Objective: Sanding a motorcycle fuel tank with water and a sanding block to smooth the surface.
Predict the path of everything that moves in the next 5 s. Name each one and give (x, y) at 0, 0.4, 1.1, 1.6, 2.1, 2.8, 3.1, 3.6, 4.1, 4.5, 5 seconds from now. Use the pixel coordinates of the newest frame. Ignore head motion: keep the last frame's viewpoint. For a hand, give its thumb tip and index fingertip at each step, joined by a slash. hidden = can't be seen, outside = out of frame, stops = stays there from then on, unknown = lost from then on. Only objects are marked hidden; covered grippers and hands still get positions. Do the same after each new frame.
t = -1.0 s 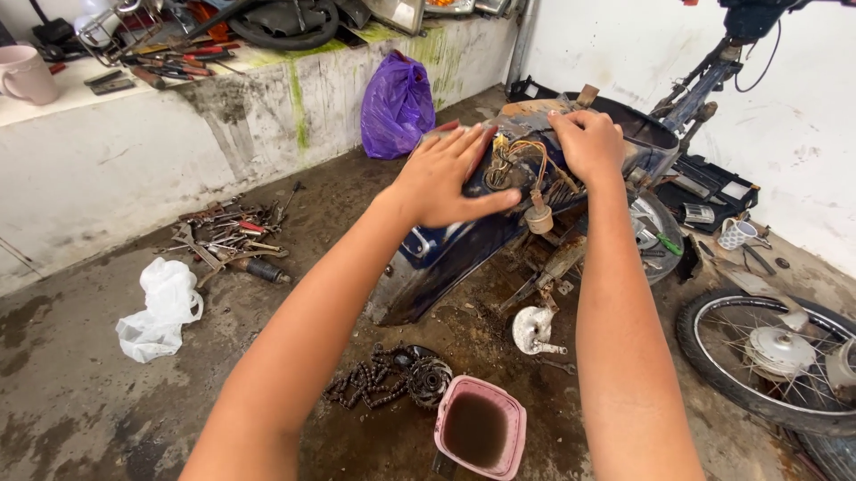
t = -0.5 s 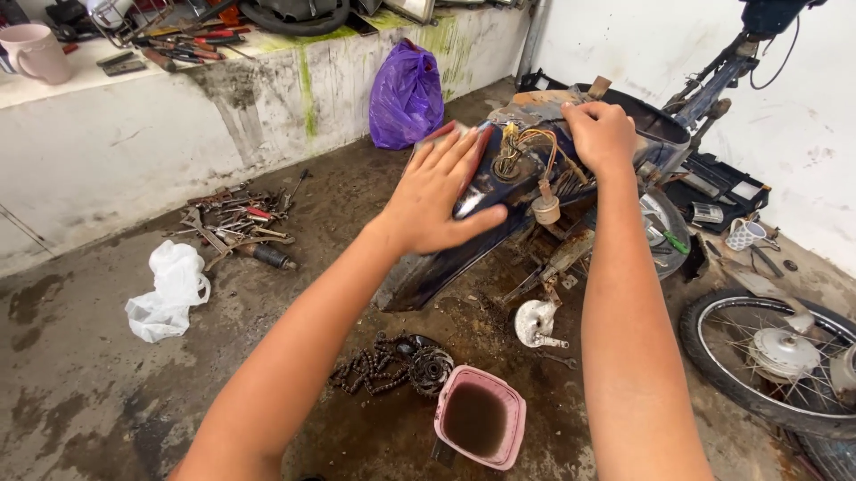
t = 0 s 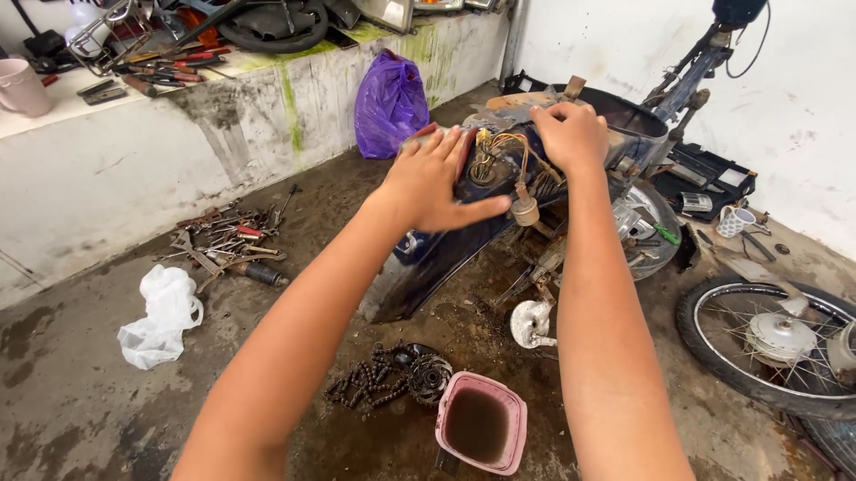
red sanding block with sandpaper: (439, 147) (448, 136) (436, 136) (437, 150) (438, 146) (435, 154) (446, 146) (442, 167) (448, 137) (441, 145) (436, 177)
left hand: (510, 215)/(465, 135) (519, 204)/(474, 124) (505, 176)/(465, 109) (506, 208)/(472, 130) (501, 207)/(472, 126) (498, 240)/(466, 147) (510, 216)/(476, 139) (502, 259)/(472, 161) (524, 227)/(482, 123) (519, 233)/(475, 134) (498, 263)/(466, 162)
right hand: (537, 105)/(542, 120) (543, 103)/(543, 118) (539, 105)/(537, 119) (536, 102)/(539, 121) (541, 99)/(543, 137) (550, 91)/(547, 119) (549, 88)/(547, 118) (549, 91)/(552, 119) (544, 95)/(538, 128) (535, 104)/(545, 118) (544, 102)/(540, 120)

